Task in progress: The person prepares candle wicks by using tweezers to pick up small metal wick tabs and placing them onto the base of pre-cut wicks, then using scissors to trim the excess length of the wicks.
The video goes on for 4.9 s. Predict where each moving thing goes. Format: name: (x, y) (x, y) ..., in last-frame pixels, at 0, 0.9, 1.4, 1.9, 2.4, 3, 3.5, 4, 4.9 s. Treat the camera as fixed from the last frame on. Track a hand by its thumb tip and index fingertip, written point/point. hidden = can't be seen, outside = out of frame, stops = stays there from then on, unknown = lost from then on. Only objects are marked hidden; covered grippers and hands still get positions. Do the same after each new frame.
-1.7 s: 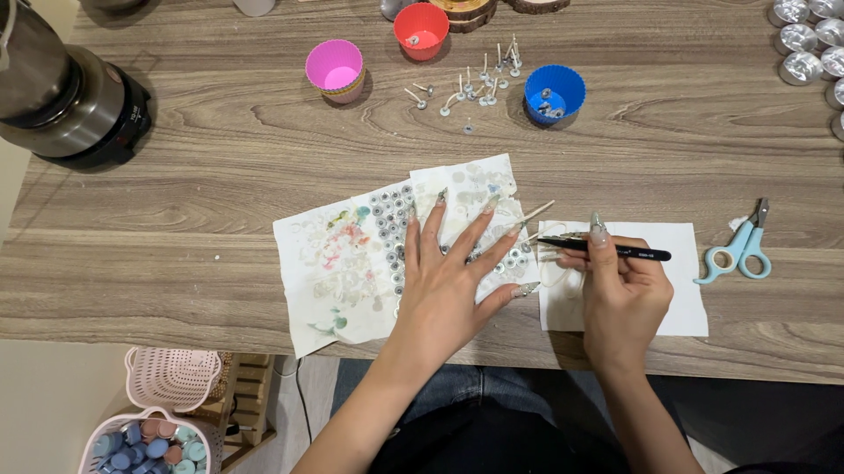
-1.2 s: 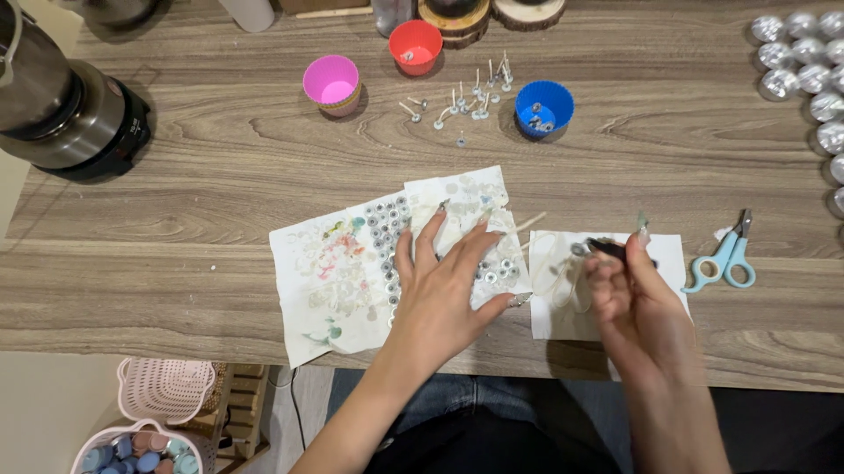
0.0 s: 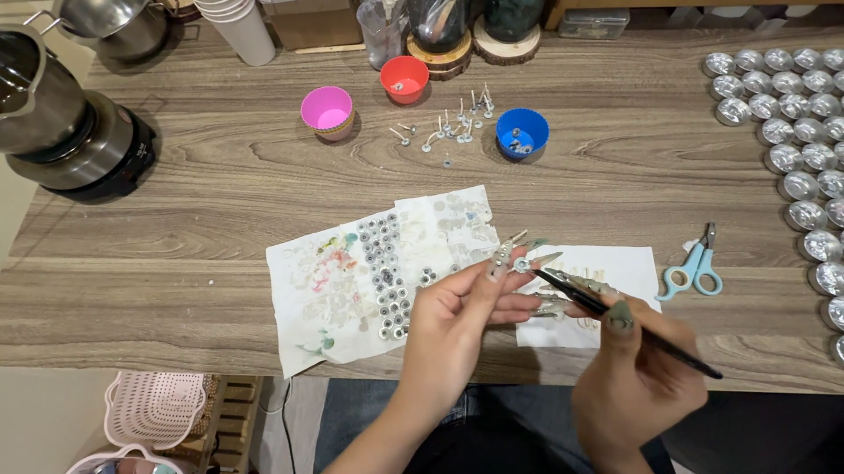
black tweezers: (625, 323) (568, 276) (566, 280) (564, 285) (550, 268) (614, 164) (616, 195) stops
long white wick string: (580, 290) (580, 290) (580, 290) (580, 290) (580, 290) (580, 290) (580, 290) (492, 344) (463, 351)
small metal wick tab: (521, 265) (557, 260) (546, 285) (537, 289) (528, 293) (452, 257) (432, 259) (448, 249) (458, 250)
left hand: (495, 268)/(523, 255) (541, 309)/(506, 238) (516, 287)/(540, 275) (520, 317)/(539, 312) (513, 289)/(532, 275) (434, 262)/(451, 248) (424, 268)/(426, 240) (431, 256)/(465, 242) (443, 260)/(475, 248)
right hand: (623, 312)/(617, 306) (588, 273)/(556, 279) (586, 283)/(553, 283) (564, 264)/(543, 294) (568, 253)/(541, 274) (573, 216)/(596, 175) (531, 251)/(530, 230) (509, 272)/(514, 260) (480, 279)/(486, 274)

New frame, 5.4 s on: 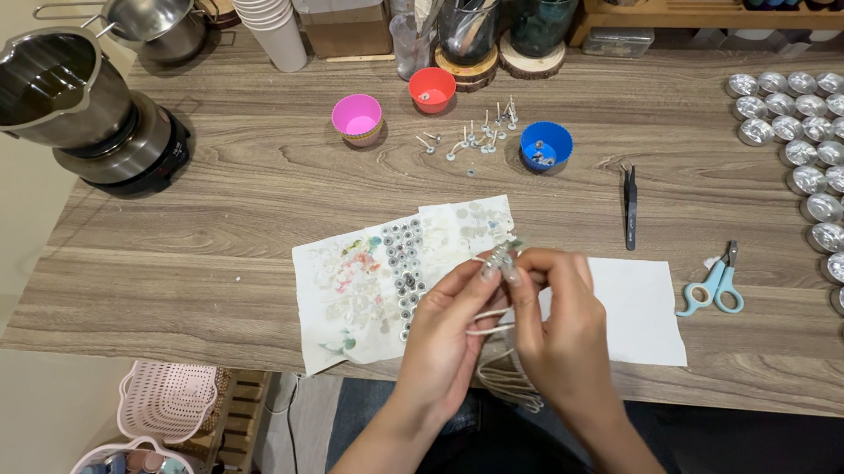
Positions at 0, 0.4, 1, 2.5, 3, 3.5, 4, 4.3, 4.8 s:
light blue scissors: (719, 282) (719, 282) (733, 280) (613, 317) (608, 306) (630, 302) (642, 306) (643, 309) (658, 296)
long white wick string: (501, 353) (511, 352) (556, 338) (538, 345) (529, 343) (530, 344) (530, 343) (529, 344) (528, 360)
small metal wick tab: (496, 263) (505, 261) (549, 258) (548, 244) (554, 249) (564, 248) (570, 251) (571, 253) (478, 180)
left hand: (486, 275)/(505, 263) (496, 271)/(506, 247) (539, 257)/(538, 264) (539, 241)/(545, 261) (550, 247)/(554, 264) (560, 249)/(561, 266) (564, 251)/(566, 271) (567, 254)/(570, 275) (468, 186)/(460, 183)
right hand: (516, 272)/(522, 262) (538, 275)/(563, 229) (714, 276)/(784, 260) (599, 339)/(555, 308) (599, 324)/(558, 316) (611, 310)/(566, 314) (614, 316)/(570, 312) (606, 323)/(570, 312) (617, 314)/(587, 297)

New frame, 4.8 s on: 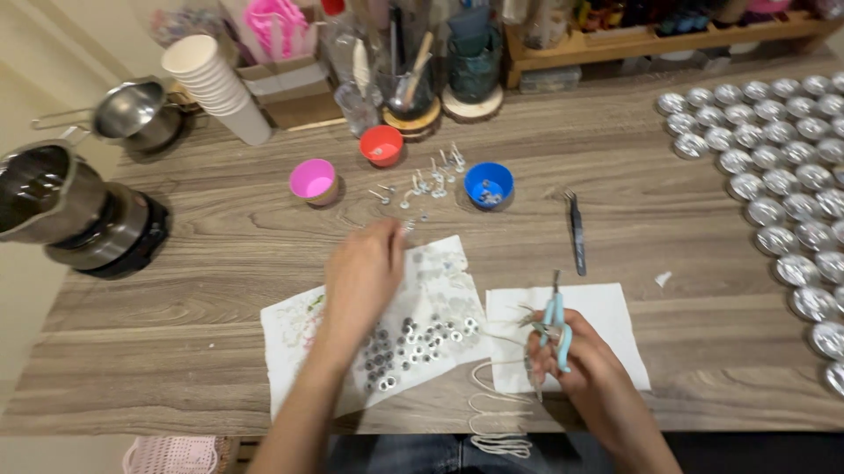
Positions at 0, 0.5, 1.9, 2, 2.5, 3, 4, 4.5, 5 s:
black tweezers: (576, 233) (576, 233) (576, 233) (576, 233) (566, 225) (574, 259) (490, 297) (539, 279) (550, 302)
light blue scissors: (555, 320) (559, 315) (605, 297) (609, 292) (612, 299) stops
small metal wick tab: (410, 226) hidden (401, 206) stops
small metal wick tab: hidden hidden hidden hidden hidden hidden (459, 322) (488, 281) (499, 300)
left hand: (400, 233)/(395, 231) (389, 204)/(380, 203) (457, 353)/(441, 306) (455, 352)/(438, 307) (464, 346)/(435, 301) (466, 348)/(442, 287) (469, 353)/(442, 287) (456, 328)/(449, 284) (483, 304)/(495, 288)
right hand: (557, 337)/(533, 323) (563, 326)/(543, 317) (616, 325)/(650, 271) (624, 320)/(655, 258) (546, 233)/(579, 203) (567, 248)/(563, 232) (488, 306)/(478, 287) (537, 284)/(538, 277) (548, 305)/(549, 303)

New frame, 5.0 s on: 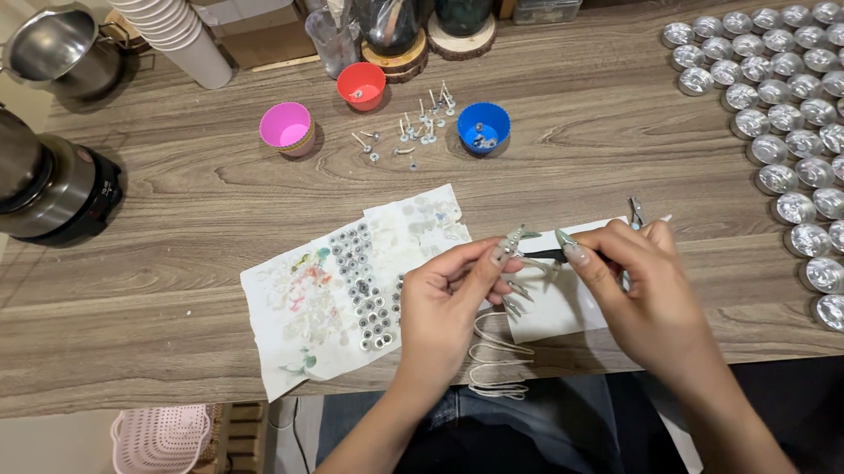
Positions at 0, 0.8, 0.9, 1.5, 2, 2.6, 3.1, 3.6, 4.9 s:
black tweezers: (564, 254) (522, 288) (523, 288) (518, 286) (527, 316) (545, 332) (570, 234) (542, 224) (542, 224)
small metal wick tab: (512, 253) (481, 243) (480, 244) (486, 252) (513, 259) (507, 297) (461, 256) (466, 258) (478, 269)
left hand: (496, 258)/(507, 240) (463, 251)/(481, 240) (464, 252)/(482, 241) (472, 267)/(471, 243) (468, 274)/(447, 210) (483, 301)/(512, 295) (430, 263)/(462, 244) (430, 265)/(466, 245) (466, 287)/(481, 262)
right hand: (566, 257)/(565, 255) (531, 314)/(533, 289) (530, 311)/(533, 288) (526, 308)/(529, 288) (540, 316)/(517, 345) (555, 324)/(537, 358) (559, 256)/(583, 223) (558, 273)/(571, 266) (494, 268)/(513, 223)

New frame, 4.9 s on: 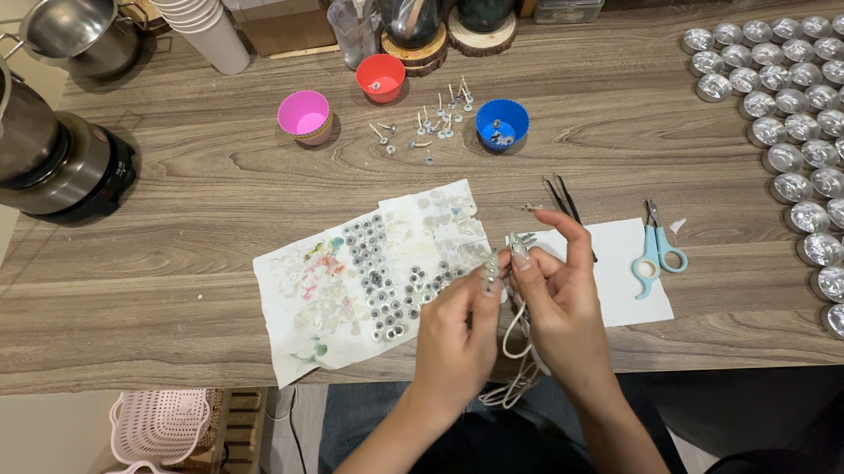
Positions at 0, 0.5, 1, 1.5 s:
long white wick string: (517, 345) (530, 357) (554, 357) (548, 348)
small metal wick tab: (502, 261) (528, 254) (539, 261) (518, 259)
left hand: (492, 277)/(504, 254) (521, 300)/(522, 254) (547, 319)/(541, 263) (525, 312)/(526, 254)
right hand: (518, 260)/(536, 217) (540, 260)/(568, 205) (554, 262)/(585, 205) (649, 278)/(708, 248)

